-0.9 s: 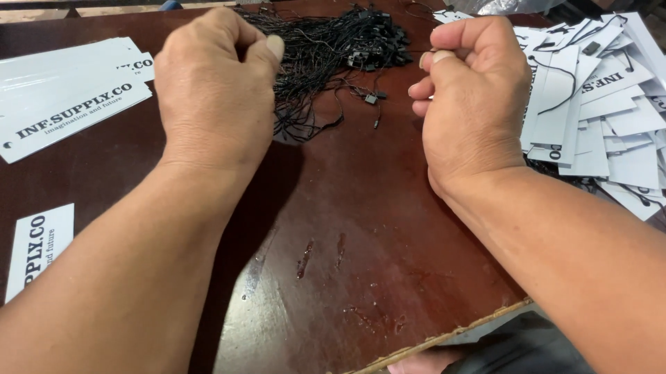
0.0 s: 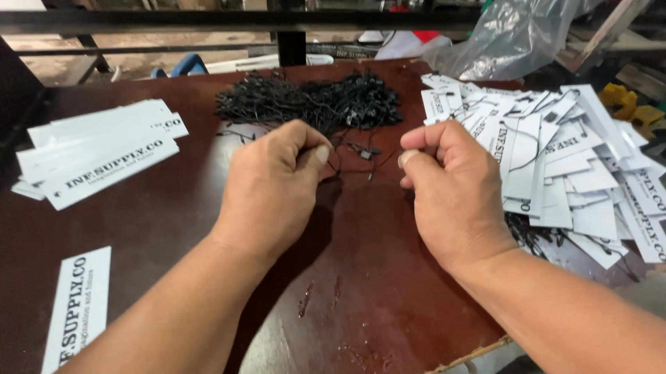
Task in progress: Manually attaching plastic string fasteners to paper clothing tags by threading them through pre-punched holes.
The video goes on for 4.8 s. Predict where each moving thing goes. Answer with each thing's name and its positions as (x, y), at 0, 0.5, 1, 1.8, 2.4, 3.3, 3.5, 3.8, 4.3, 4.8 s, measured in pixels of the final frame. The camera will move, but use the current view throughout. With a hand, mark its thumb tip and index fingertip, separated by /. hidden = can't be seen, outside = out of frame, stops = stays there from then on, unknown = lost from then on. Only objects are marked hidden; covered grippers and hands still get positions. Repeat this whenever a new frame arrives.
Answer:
black string fastener: (387, 160) (379, 153) (375, 172) (372, 187) (363, 169) (354, 190) (353, 194) (354, 193) (353, 157) (374, 165)
left hand: (320, 154)/(329, 157) (319, 153)/(321, 164) (376, 174)/(369, 119) (348, 169)/(351, 164) (364, 174)/(371, 150) (347, 177)/(358, 165) (344, 180)/(362, 165) (345, 186)/(363, 169) (319, 165)/(334, 164) (150, 151)/(124, 127)
right hand: (412, 158)/(403, 151) (421, 155)/(412, 147) (387, 184)/(360, 142) (357, 197)/(354, 178) (358, 196)/(362, 203) (352, 198)/(356, 197) (349, 201)/(356, 205) (354, 202)/(361, 210) (385, 167)/(389, 180) (382, 175)/(387, 190)

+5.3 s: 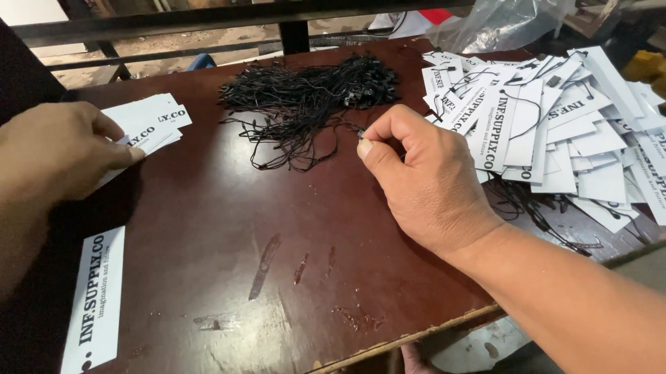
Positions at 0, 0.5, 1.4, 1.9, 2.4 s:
white printed paper tag: (133, 143) (116, 140) (205, 95) (290, 149) (331, 180)
left hand: (140, 156)/(117, 145) (118, 119)/(104, 132) (180, 120)/(204, 77) (266, 150)/(275, 152) (333, 191)/(358, 156)
right hand: (368, 145)/(375, 161) (366, 144)/(373, 161) (366, 142)/(372, 158) (367, 145)/(362, 155) (367, 144)/(371, 159)

